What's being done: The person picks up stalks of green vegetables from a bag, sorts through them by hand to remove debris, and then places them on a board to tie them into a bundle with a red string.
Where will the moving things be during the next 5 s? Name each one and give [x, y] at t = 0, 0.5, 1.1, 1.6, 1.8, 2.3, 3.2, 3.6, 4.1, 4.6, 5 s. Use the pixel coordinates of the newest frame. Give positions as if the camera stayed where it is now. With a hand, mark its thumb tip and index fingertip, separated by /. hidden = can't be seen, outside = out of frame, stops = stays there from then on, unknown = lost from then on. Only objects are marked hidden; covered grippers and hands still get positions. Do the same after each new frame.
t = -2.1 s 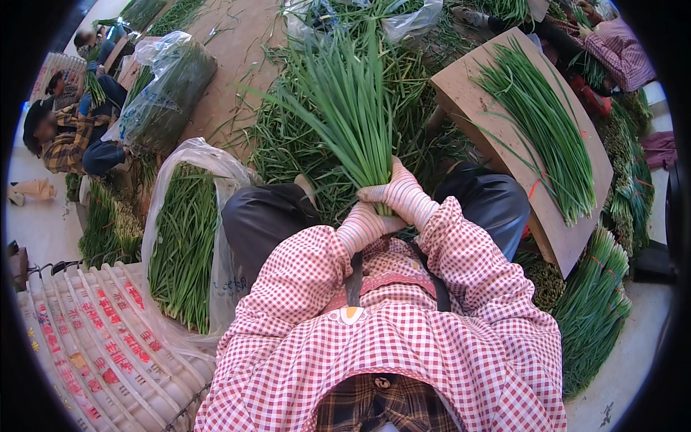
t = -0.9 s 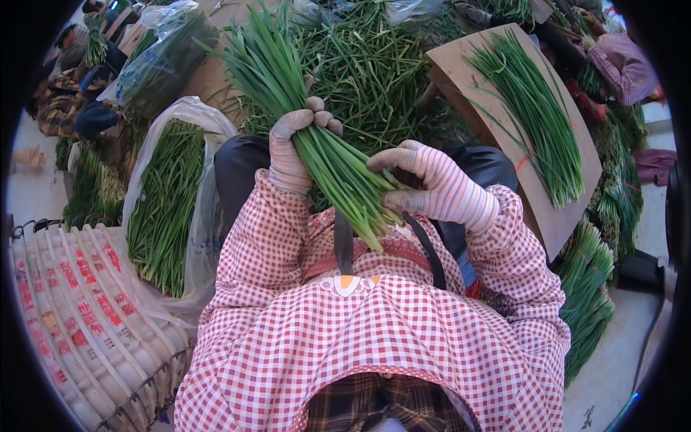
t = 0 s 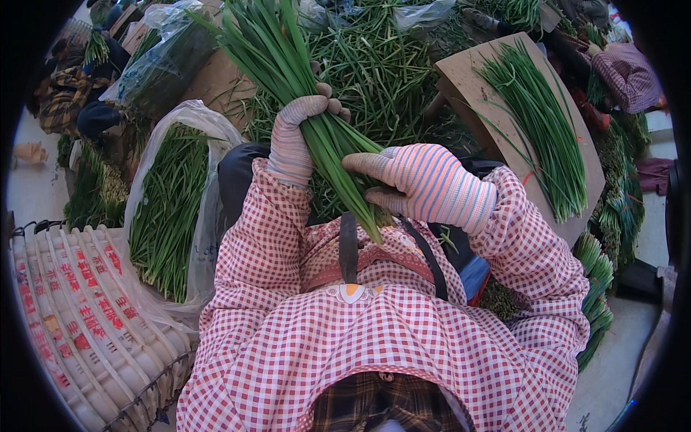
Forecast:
handful of green chives: [308, 117] [279, 103] [293, 93] [419, 61] [492, 120] [562, 131] hidden hidden hidden hidden hidden
large bundle of green chives: [540, 124] [540, 124] [540, 124] [540, 124] [540, 124] [540, 124] [531, 136] [527, 129] [530, 131] [522, 133] [521, 134]
left hand: [318, 99]/[315, 69] [283, 78]/[287, 69] [285, 65]/[288, 59] [445, 51]/[434, 34] [514, 120]/[501, 89] [530, 33]/[527, 31] [541, 195]/[574, 177] [541, 198]/[571, 175] [541, 202]/[572, 177] [542, 200]/[572, 178] [546, 197]/[574, 167]
right hand: [378, 195]/[361, 174] [428, 262]/[428, 248] [409, 249]/[418, 232] [452, 195]/[498, 115] [496, 216]/[529, 172] [569, 210]/[582, 187] [586, 234]/[589, 229] [581, 197]/[585, 194] [578, 184]/[578, 178] [578, 184]/[576, 182] [576, 153]/[566, 155]

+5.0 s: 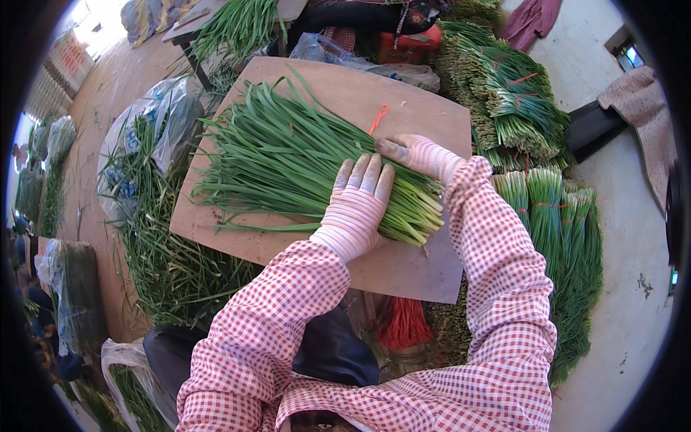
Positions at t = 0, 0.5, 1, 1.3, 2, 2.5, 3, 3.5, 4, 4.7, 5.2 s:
large bundle of green chives: [322, 171] [318, 169] [318, 173] [313, 183] [317, 188] [318, 186] [316, 181] [319, 183] [313, 183] [318, 175] [316, 178]
red string: [378, 119] [378, 119] [378, 119] [378, 119] [378, 119] [378, 119] [378, 119] [400, 149] [366, 180] [381, 186] [380, 186]
left hand: [383, 228]/[387, 165] [380, 226]/[381, 154] [376, 207]/[385, 150] [359, 226]/[365, 159] [354, 228]/[366, 157] [354, 227]/[371, 150] [359, 227]/[370, 157] stops
right hand: [376, 148]/[383, 144] [388, 231]/[389, 160] [381, 223]/[385, 156] [381, 227]/[387, 163] [416, 173]/[410, 169] [423, 172]/[421, 173] [391, 123]/[406, 129] [418, 124]/[426, 124] [365, 217]/[375, 175] [376, 223]/[391, 161] [328, 272]/[320, 260]

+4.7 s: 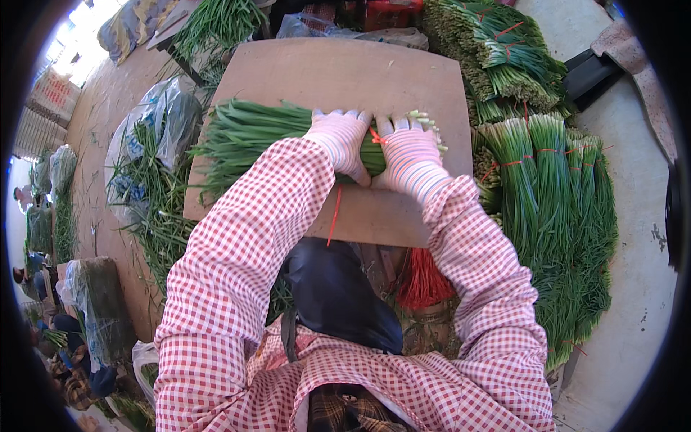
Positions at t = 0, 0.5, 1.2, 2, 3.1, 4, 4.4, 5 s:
large bundle of green chives: [318, 143] [315, 148] [325, 166] [316, 164] [317, 169] [319, 167] [327, 159] [401, 124]
red string: [375, 137] [375, 135] [390, 236] [383, 173] [375, 201] [385, 172] [380, 188] [392, 245]
left hand: [363, 183]/[363, 121] [365, 180]/[365, 119] [380, 197]/[374, 133] [383, 196]/[376, 134] [384, 199]/[383, 136] [355, 201]/[365, 149] [361, 194]/[365, 134] [400, 258]/[387, 182]
right hand: [379, 178]/[384, 117] [339, 232]/[330, 222] [416, 261]/[413, 255] [390, 135]/[392, 127] [408, 138]/[411, 149] [384, 188]/[383, 131] [393, 194]/[385, 153] [382, 240]/[408, 157]

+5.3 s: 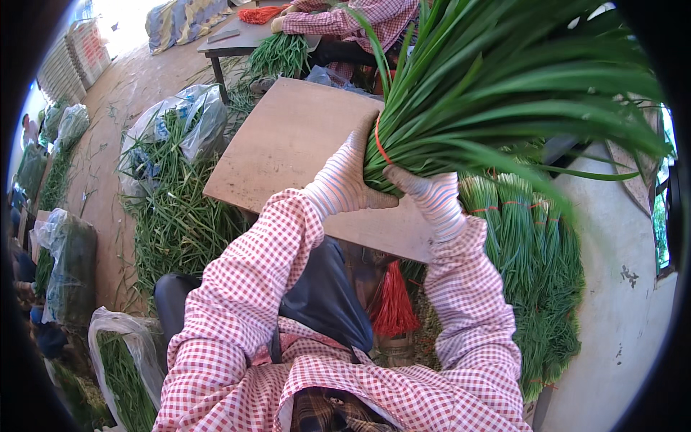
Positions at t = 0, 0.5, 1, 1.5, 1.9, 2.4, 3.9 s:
large bundle of green chives: [464, 103] [455, 102] [311, 188] [314, 184] [308, 177] [304, 175] [316, 168]
red string: [379, 140] [369, 155] [349, 185] [368, 162] [345, 174] [346, 167] [343, 168]
left hand: [390, 155]/[393, 132] [365, 137]/[390, 149] [393, 210]/[387, 200] [345, 212]/[354, 161] [327, 172]/[327, 166] [291, 154]/[293, 116] [329, 192]/[336, 146]
right hand: [381, 181]/[401, 138] [367, 183]/[372, 165] [354, 197]/[353, 164] [379, 219]/[375, 159] [387, 202]/[370, 154] [386, 182]/[375, 136] [350, 186]/[361, 182]

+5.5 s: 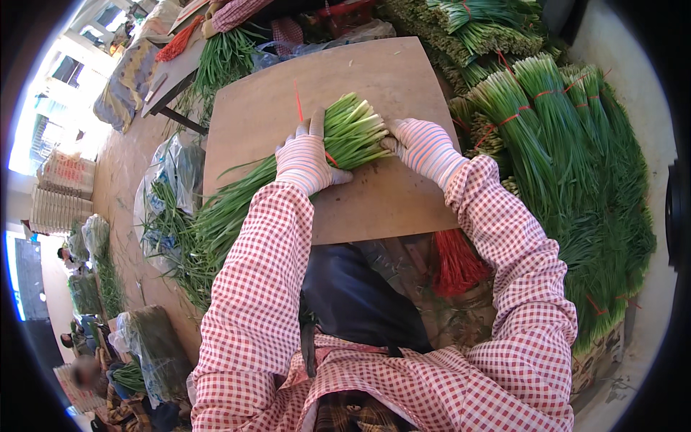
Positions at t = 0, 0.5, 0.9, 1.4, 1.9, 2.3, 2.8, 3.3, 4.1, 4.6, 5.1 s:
large bundle of green chives: [297, 167] [294, 172] [295, 172] [311, 143] [283, 182] [288, 185] [286, 195] [306, 207] [304, 202] [301, 207] [318, 197]
red string: [327, 154] [333, 156] [340, 160] [303, 145] [329, 147] [331, 147] [334, 150] [363, 168] [368, 180] [362, 172] [371, 179]
left hand: [345, 180]/[316, 113] [346, 178]/[320, 112] [350, 180]/[324, 113] [322, 198]/[287, 145] [327, 195]/[295, 141] [334, 195]/[297, 144] [336, 204]/[302, 147] [362, 202]/[336, 142] [344, 221]/[318, 164] [355, 223]/[316, 167] [375, 216]/[350, 142]
right hand: [385, 141]/[392, 134] [496, 272]/[500, 269] [429, 302]/[434, 294] [183, 229]/[171, 207] [362, 119]/[359, 113] [339, 11]/[341, 7] [298, 129]/[306, 121] [352, 111]/[343, 111] [401, 216]/[376, 147] [410, 186]/[354, 138] [419, 160]/[394, 118]

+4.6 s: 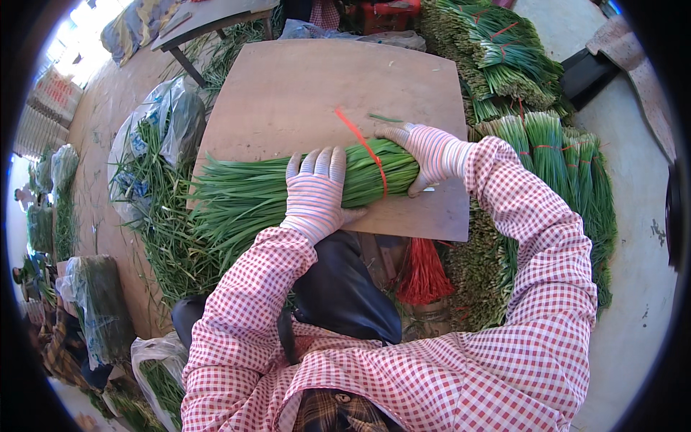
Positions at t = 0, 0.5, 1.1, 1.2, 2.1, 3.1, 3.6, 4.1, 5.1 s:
large bundle of green chives: [308, 184] [320, 175] [312, 177] [308, 178] [314, 178] [322, 176] [324, 174] [485, 122] [551, 318]
red string: [378, 165] [374, 171] [367, 162] [364, 162] [367, 167] [367, 188] [368, 199] [443, 167] [534, 342]
left hand: [358, 213]/[337, 148] [380, 210]/[377, 134] [370, 206]/[365, 134] [373, 206]/[366, 135] [365, 205]/[355, 145] [378, 186]/[366, 145] [373, 205]/[366, 151] [558, 215]/[560, 142] [465, 255]/[496, 241]
right hand: [418, 191]/[378, 132] [440, 170]/[420, 126] [472, 123]/[429, 105] [440, 128]/[408, 112] [430, 173]/[436, 149] [350, 150]/[356, 175] [367, 256]/[360, 264] [428, 289]/[499, 221] [521, 306]/[519, 291]

